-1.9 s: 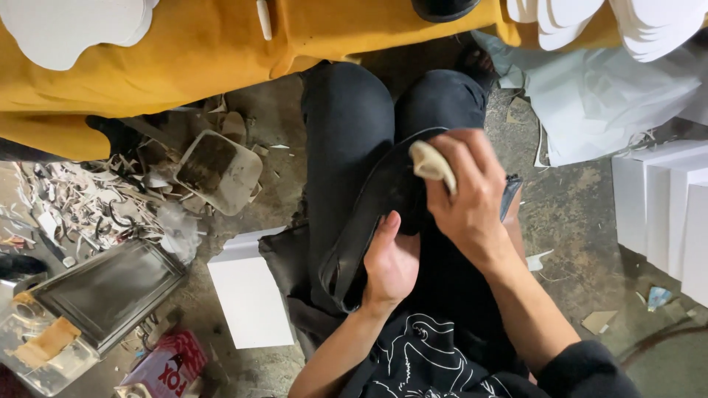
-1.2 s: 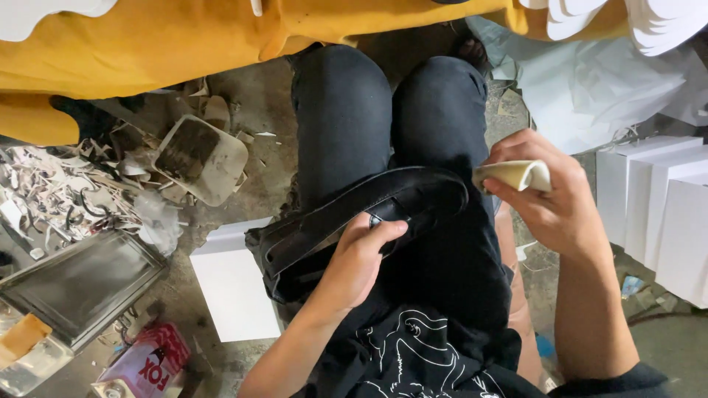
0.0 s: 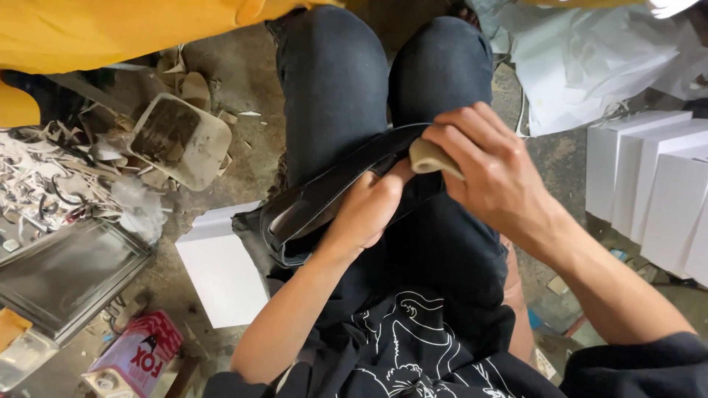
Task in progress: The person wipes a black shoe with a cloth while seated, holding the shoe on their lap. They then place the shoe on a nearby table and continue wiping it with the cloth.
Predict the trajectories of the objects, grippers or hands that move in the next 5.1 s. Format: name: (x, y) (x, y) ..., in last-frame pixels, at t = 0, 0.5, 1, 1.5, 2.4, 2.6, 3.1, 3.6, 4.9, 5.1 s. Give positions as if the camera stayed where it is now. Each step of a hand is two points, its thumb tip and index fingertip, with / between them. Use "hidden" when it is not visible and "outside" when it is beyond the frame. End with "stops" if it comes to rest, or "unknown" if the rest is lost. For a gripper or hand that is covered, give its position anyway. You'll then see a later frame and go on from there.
black leather shoe: (348, 177) (349, 177) (355, 185) (354, 182) (372, 197) (353, 197) (356, 210) (356, 212) (346, 207) (360, 213)
folded cream cloth: (431, 158) (445, 151) (633, 137) (445, 159) (454, 221) (428, 186) (413, 199) (455, 217) (420, 210) (448, 166)
left hand: (414, 161)/(410, 168) (421, 154)/(434, 149) (414, 172)/(427, 169) (418, 163)/(431, 151) (355, 191)/(416, 170) (363, 200)/(414, 174) (378, 208)/(377, 186) (406, 223)/(412, 229) (387, 226)/(404, 222) (386, 240)/(400, 224)
right hand: (439, 145)/(430, 141) (434, 143)/(439, 136) (601, 138)/(607, 119) (442, 142)/(448, 141) (427, 208)/(435, 200) (417, 173)/(425, 171) (410, 184)/(419, 180) (451, 196)/(434, 194) (423, 198)/(413, 190) (466, 163)/(450, 166)

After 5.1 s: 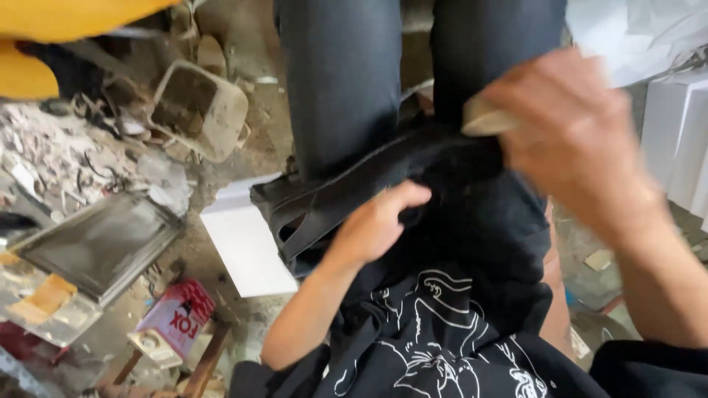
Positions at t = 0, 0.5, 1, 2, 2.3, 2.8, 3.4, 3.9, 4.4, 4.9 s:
black leather shoe: (382, 177) (403, 214) (383, 204) (377, 190) (377, 192) (373, 197) (394, 172) (381, 197) (371, 201) (370, 196)
folded cream cloth: (487, 119) (602, 218) (459, 211) (444, 174) (447, 169) (440, 176) (567, 152) (440, 197) (436, 182) (437, 185)
left hand: (409, 206)/(425, 189) (419, 269)/(433, 239) (413, 205)/(422, 170) (398, 177)/(415, 145) (399, 177)/(412, 147) (395, 176)/(411, 143) (434, 224)/(392, 186) (416, 224)/(421, 206) (406, 227)/(425, 209) (403, 213)/(419, 207)
right hand: (509, 115)/(489, 119) (552, 218)/(568, 200) (435, 192)/(446, 192) (422, 160)/(433, 161) (421, 155)/(433, 156) (420, 161)/(429, 163) (529, 153)/(539, 137) (427, 175)/(429, 168) (416, 171)/(426, 160) (428, 166)/(427, 162)

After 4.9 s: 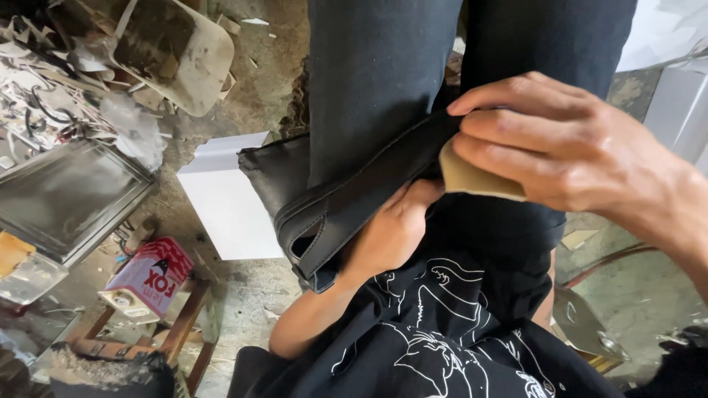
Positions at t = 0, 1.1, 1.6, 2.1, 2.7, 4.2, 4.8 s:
black leather shoe: (382, 177) (377, 176) (409, 168) (412, 183) (403, 175) (411, 162) (414, 190)
folded cream cloth: (476, 177) (474, 177) (683, 179) (554, 225) (461, 204) (431, 245) (495, 249)
left hand: (418, 198)/(437, 193) (421, 191)/(438, 192) (409, 220)/(432, 201) (430, 224)/(447, 210) (357, 199)/(449, 142) (334, 202)/(433, 144) (365, 263)/(450, 190)
right hand: (466, 152)/(466, 147) (467, 154)/(467, 153) (682, 179)/(664, 179) (508, 211)/(521, 199) (448, 182)/(439, 172) (441, 221)/(421, 203) (460, 237)/(476, 228)

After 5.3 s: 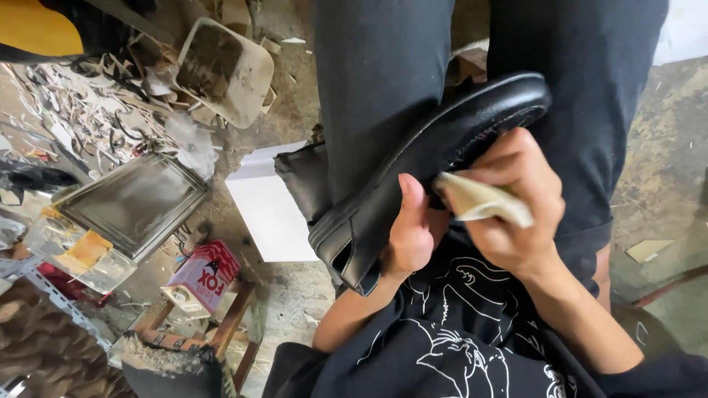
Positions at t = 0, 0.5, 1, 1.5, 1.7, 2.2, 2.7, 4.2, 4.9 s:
black leather shoe: (420, 160) (424, 160) (424, 160) (432, 174) (432, 176) (423, 172) (455, 195) (438, 168) (446, 163)
folded cream cloth: (481, 200) (484, 183) (470, 184) (573, 208) (473, 218) (492, 197) (654, 218) (528, 200) (501, 191)
left hand: (407, 171)/(476, 144) (399, 168)/(464, 133) (399, 170)/(462, 135) (421, 224)/(445, 168) (428, 232)/(462, 194) (435, 220)/(461, 164) (452, 248)/(463, 234) (443, 184)/(439, 237) (433, 183)/(466, 159)
right hand: (461, 177)/(483, 175) (458, 168)/(479, 174) (456, 162)/(481, 170) (526, 202)/(555, 187) (456, 192)/(470, 192) (471, 178)/(494, 180) (639, 221)/(648, 215) (481, 176)/(507, 184) (478, 168)/(500, 178)

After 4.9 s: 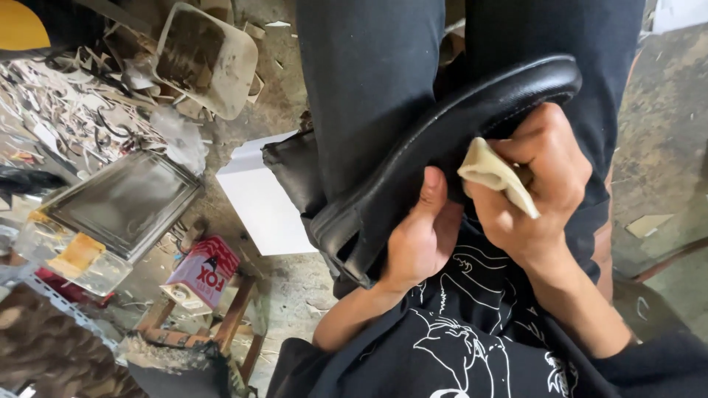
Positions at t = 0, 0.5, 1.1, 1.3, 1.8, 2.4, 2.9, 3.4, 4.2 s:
black leather shoe: (437, 149) (444, 168) (446, 163) (445, 166) (441, 155) (446, 163) (445, 159) (451, 162) (452, 166)
folded cream cloth: (494, 176) (652, 172) (500, 203) (511, 192) (513, 181) (519, 177) (522, 182) (616, 190) (530, 188)
left hand: (424, 170)/(457, 144) (430, 195)/(452, 174) (459, 198)/(480, 184) (456, 183)/(461, 154) (456, 186)/(460, 158) (455, 186)/(455, 149) (466, 190)/(464, 161) (445, 197)/(448, 173) (452, 194)/(456, 157)
right hand: (469, 152)/(492, 162) (608, 177)/(640, 166) (478, 183)/(494, 177) (485, 162)/(507, 175) (479, 159)/(504, 171) (489, 155)/(514, 173) (484, 161)/(516, 167) (584, 187)/(594, 168) (497, 166)/(528, 184)

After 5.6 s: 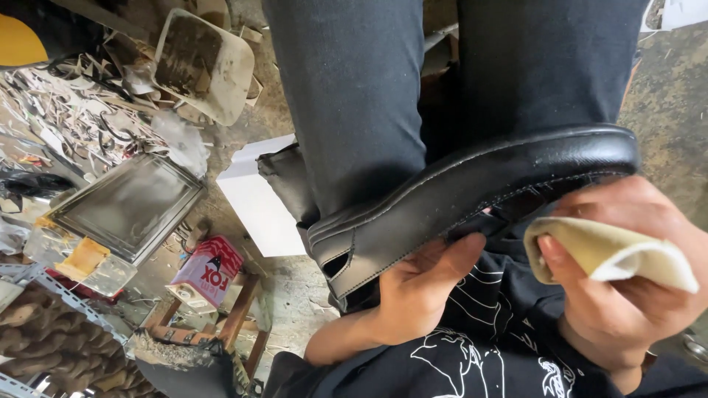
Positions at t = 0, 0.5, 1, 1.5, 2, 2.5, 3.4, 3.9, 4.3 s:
black leather shoe: (465, 199) (459, 189) (459, 184) (457, 181) (447, 188) (453, 161) (468, 138) (469, 140) (465, 149)
folded cream cloth: (608, 252) (630, 218) (624, 213) (617, 214) (503, 218) (558, 224) (485, 234) (663, 204) (503, 217)
left hand: (480, 239)/(480, 213) (466, 230)/(470, 203) (453, 228)/(454, 208) (446, 228)/(460, 203) (442, 239)/(453, 245) (437, 246)/(473, 173) (410, 227)/(471, 144) (412, 207)/(466, 138) (418, 217)/(469, 173)
right hand: (545, 231)/(577, 220) (590, 213)/(591, 237) (576, 204)/(592, 196) (560, 204)/(582, 195) (480, 192)/(484, 191) (526, 209)/(538, 208) (483, 222)/(480, 201) (592, 181)/(625, 166) (494, 194)/(493, 204)

